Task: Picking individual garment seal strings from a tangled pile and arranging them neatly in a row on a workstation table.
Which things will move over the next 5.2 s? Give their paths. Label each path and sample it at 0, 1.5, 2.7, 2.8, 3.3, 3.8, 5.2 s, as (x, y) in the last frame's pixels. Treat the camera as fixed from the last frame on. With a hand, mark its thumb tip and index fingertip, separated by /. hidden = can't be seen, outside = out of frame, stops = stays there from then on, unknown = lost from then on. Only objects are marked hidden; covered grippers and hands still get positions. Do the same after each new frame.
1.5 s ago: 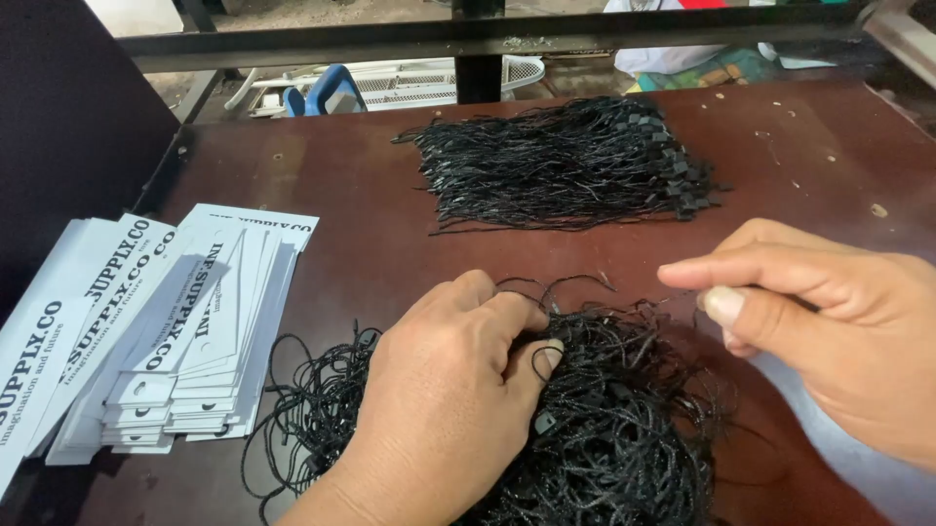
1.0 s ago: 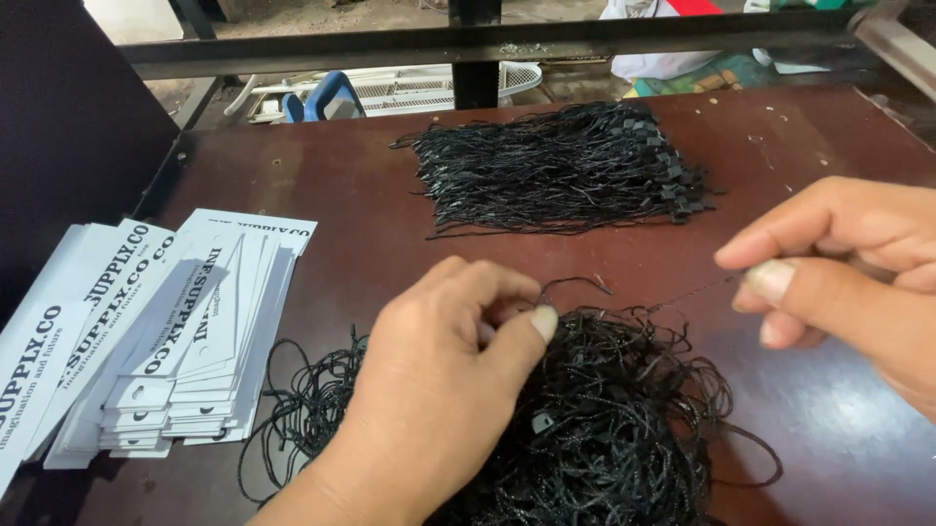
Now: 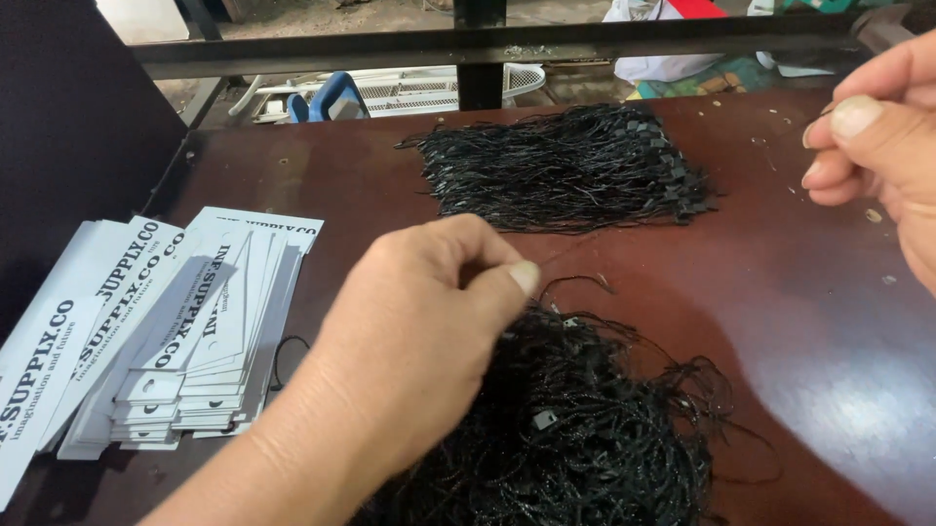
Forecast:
black garment seal string: (673, 205) (562, 143) hidden hidden hidden hidden hidden
black garment seal string: hidden hidden hidden hidden hidden (596, 304) (616, 301)
left hand: (528, 268)/(514, 317) (432, 158)/(430, 179) (532, 318)/(507, 337) (542, 304)/(525, 310) (518, 326)/(473, 350) (594, 314)/(569, 328) (595, 300)/(589, 347)
right hand: (853, 108)/(843, 98) (684, 123)/(685, 119) (624, 308)/(632, 329) (635, 300)/(641, 313) (637, 313)/(626, 307) (609, 308)/(586, 291) (637, 309)/(645, 312)

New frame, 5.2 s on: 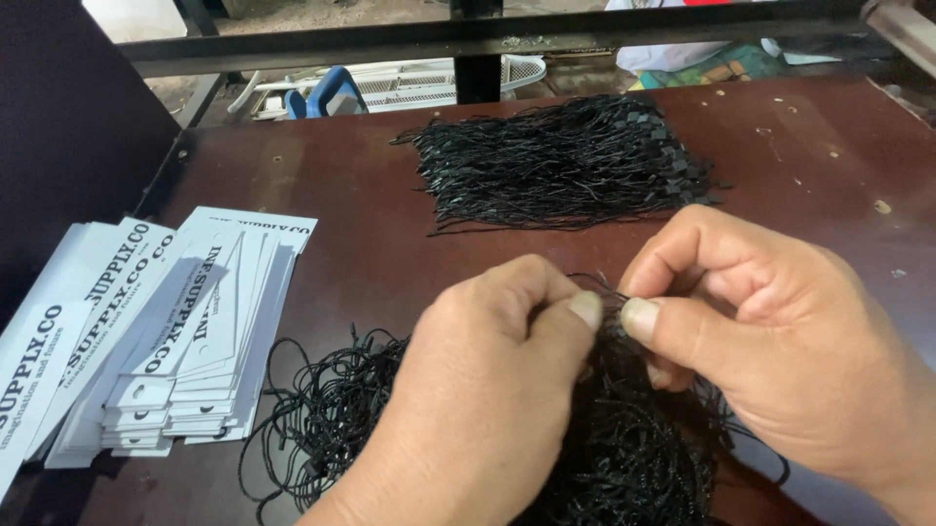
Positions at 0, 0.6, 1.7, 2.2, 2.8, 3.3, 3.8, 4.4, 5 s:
black garment seal string: (614, 302) (612, 308) (663, 205) (653, 180) (650, 210) (658, 230) (661, 191) (653, 209) (639, 238)
left hand: (592, 302)/(586, 352) (522, 286)/(514, 335) (526, 254)/(517, 290) (501, 200)/(463, 264) (470, 326)/(474, 347) (525, 339)/(509, 314) (529, 224)/(552, 267) (463, 267)/(437, 337) (463, 277)/(474, 267)
right hand: (637, 310)/(645, 313) (654, 287)/(665, 307) (818, 137)/(823, 130) (843, 113)/(831, 113) (853, 95)/(836, 93) (797, 160)/(797, 148) (797, 139)/(797, 127) (880, 125)/(854, 121) (826, 183)/(818, 180)

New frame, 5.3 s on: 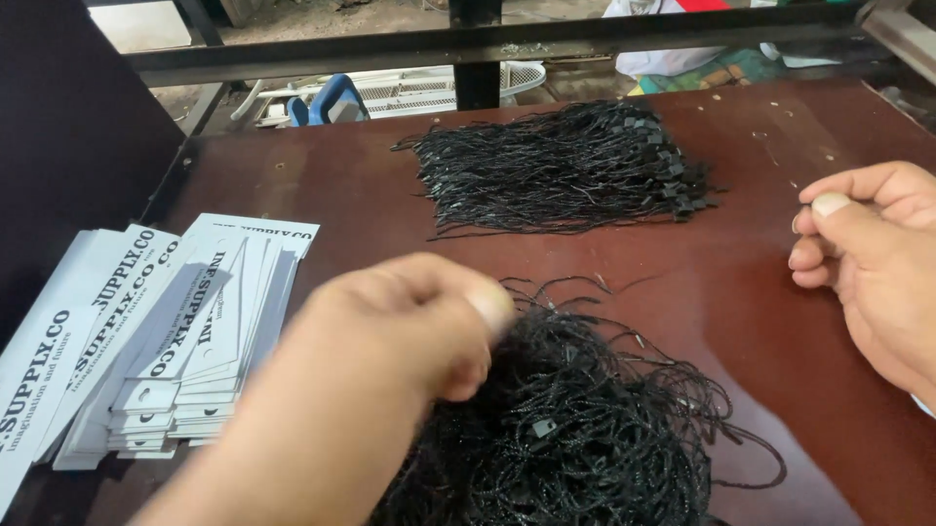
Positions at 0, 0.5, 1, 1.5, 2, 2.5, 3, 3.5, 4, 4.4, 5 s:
black garment seal string: (607, 289) (577, 310) (555, 255) (611, 244) (619, 281) (618, 257) (612, 272) (640, 248) (634, 248) (635, 259) (622, 276)
left hand: (480, 326)/(486, 341) (503, 317)/(524, 314) (452, 222)/(467, 188) (552, 181)/(557, 140) (597, 242)/(577, 212) (596, 214)/(605, 253) (573, 233)/(593, 236) (629, 252)/(638, 269) (612, 247)/(615, 289) (613, 242)/(620, 283) (553, 277)/(553, 291)
right hand: (833, 203)/(827, 196) (830, 209)/(824, 196) (813, 228)/(802, 214) (585, 304)/(590, 333) (678, 216)/(655, 231) (664, 211)/(647, 240) (671, 215)/(657, 251) (657, 231)/(673, 293) (654, 231)/(658, 275) (667, 214)/(652, 255) (683, 223)/(675, 261)

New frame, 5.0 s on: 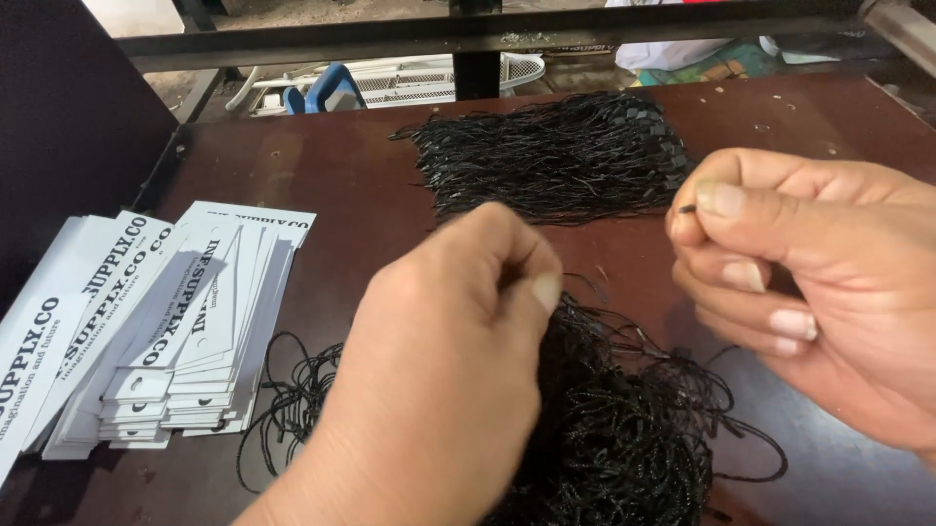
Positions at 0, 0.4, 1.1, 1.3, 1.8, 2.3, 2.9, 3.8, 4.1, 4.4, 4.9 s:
black garment seal string: (622, 263) (638, 241) (558, 197) (561, 183) (560, 144) (556, 152) hidden hidden hidden hidden hidden
black garment seal string: hidden hidden hidden hidden hidden hidden hidden hidden hidden (594, 312) (616, 298)
left hand: (551, 264)/(551, 279) (621, 241)/(619, 257) (396, 167)/(402, 173) (398, 174)/(407, 181) (413, 150)/(428, 164) (406, 158)/(426, 171) (496, 250)/(516, 248) (513, 293)/(529, 294) stops
right hand: (686, 209)/(677, 248) (635, 207)/(680, 282) (725, 191)/(696, 212) (720, 181)/(693, 163) (702, 126)/(702, 131) (685, 134)/(678, 138) (609, 315)/(601, 319) (624, 321)/(590, 291) (604, 337)/(574, 294) (620, 311)/(633, 327) (662, 280)/(674, 272)

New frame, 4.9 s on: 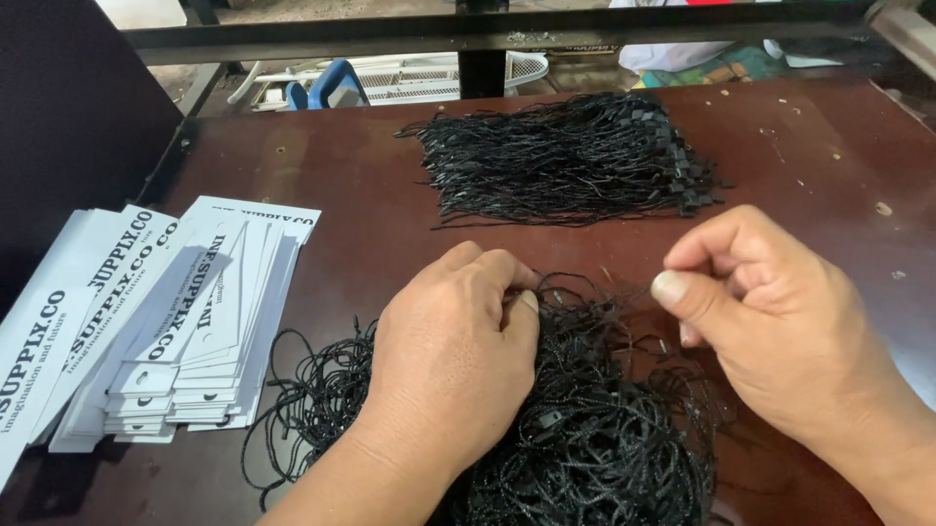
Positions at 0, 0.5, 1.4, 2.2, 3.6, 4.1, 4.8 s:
black garment seal string: (617, 301) (603, 295) (661, 221) (586, 178) hidden hidden hidden
left hand: (516, 297)/(530, 295) (532, 288)/(535, 295) (605, 248)/(612, 284) (447, 167)/(438, 198) (514, 191)/(535, 197) (524, 312)/(550, 307) (572, 331)/(563, 334)
right hand: (663, 284)/(675, 276) (658, 281)/(651, 278) (724, 190)/(738, 191) (732, 157)/(739, 158) (610, 289)/(595, 281) (624, 320)/(615, 307) (612, 309)/(601, 318)

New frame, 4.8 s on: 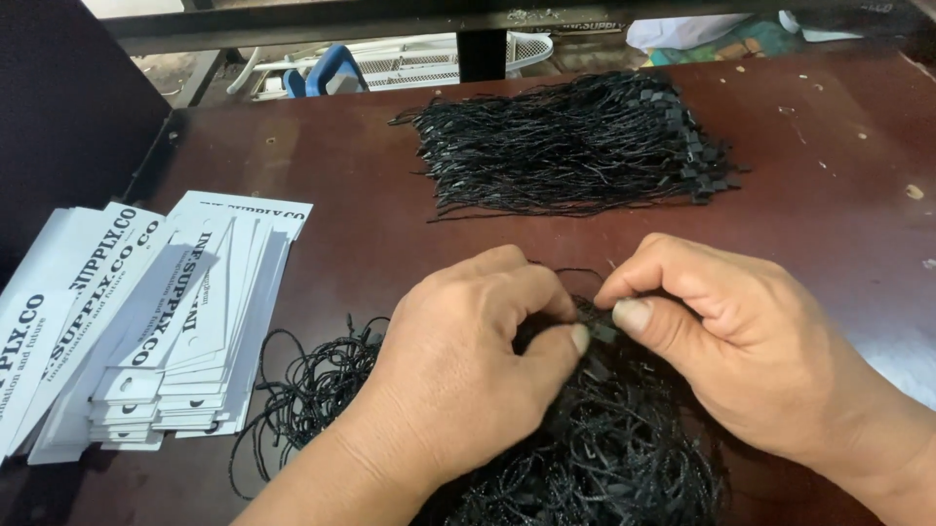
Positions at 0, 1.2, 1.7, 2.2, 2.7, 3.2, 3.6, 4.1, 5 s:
black garment seal string: (603, 319) (615, 291) (630, 300) (628, 286) (618, 295) (627, 302) (628, 307) (620, 298) (657, 246)
left hand: (575, 331)/(565, 333) (567, 281)/(570, 258) (628, 312)/(606, 321) (602, 280)/(601, 316) (594, 272)/(587, 323) (643, 311)/(627, 299) (615, 326)/(607, 317) (603, 284)/(602, 312) (589, 229)/(572, 267)
right hand: (617, 306)/(606, 315) (637, 297)/(624, 271) (630, 284)/(637, 283) (658, 275)/(650, 247) (635, 293)/(633, 300) (636, 295)/(645, 302) (638, 302)/(636, 303) (622, 303)/(616, 282) (716, 164)/(712, 159)

